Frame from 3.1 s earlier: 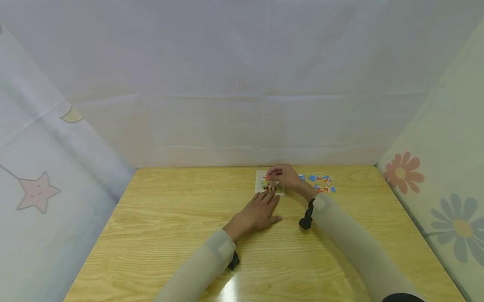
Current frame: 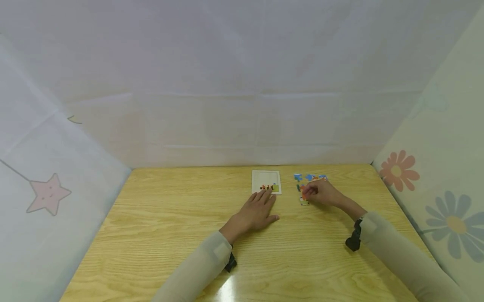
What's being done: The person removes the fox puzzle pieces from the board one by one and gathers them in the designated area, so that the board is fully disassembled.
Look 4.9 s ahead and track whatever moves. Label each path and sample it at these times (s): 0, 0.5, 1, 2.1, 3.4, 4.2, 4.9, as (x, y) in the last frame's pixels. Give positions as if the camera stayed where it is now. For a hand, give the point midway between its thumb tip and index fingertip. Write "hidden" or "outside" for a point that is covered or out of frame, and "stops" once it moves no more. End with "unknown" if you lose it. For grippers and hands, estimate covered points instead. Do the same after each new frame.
right hand: (296, 197) (292, 193) (281, 184) (263, 179) (258, 184) (258, 184) (260, 180)

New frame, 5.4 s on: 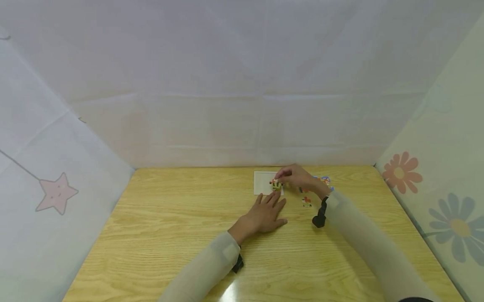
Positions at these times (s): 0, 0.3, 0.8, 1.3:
puzzle piece with dark fox legs: (276, 184) (279, 186) (291, 189) (301, 194)
right hand: (267, 179) (272, 180) (282, 183) (293, 189)

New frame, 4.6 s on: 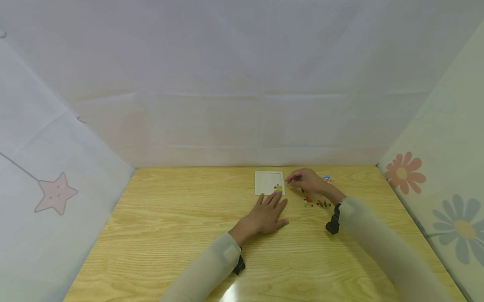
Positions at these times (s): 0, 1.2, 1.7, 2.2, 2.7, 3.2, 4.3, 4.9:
green corner puzzle piece: (278, 189) (278, 188) (278, 188) (278, 188) (280, 188) (286, 188) (310, 194) (327, 199)

